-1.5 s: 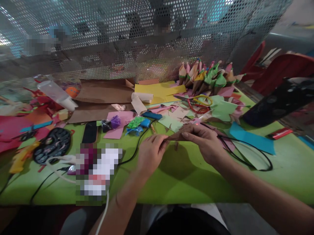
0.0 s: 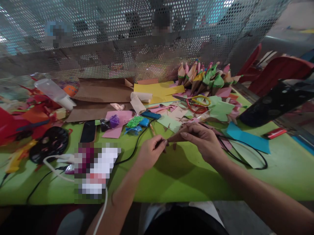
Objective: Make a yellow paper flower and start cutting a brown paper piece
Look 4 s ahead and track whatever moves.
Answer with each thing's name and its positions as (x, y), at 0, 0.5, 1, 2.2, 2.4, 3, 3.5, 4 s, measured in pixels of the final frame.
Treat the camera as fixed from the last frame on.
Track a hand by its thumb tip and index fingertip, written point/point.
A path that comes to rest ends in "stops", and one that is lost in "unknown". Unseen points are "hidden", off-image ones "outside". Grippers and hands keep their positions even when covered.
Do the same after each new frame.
left hand: (167, 141)/(164, 150) (170, 141)/(168, 150) (169, 138)/(164, 150) (176, 145)/(175, 148) (176, 146)/(177, 148) (173, 146)/(173, 148) (172, 143)/(171, 150) (167, 140)/(165, 148)
right hand: (180, 132)/(187, 139) (175, 138)/(176, 144) (174, 141)/(180, 144) (176, 142)/(175, 144) (175, 146)/(177, 147) (180, 141)/(180, 140) (176, 138)/(182, 144) (181, 134)/(183, 139)

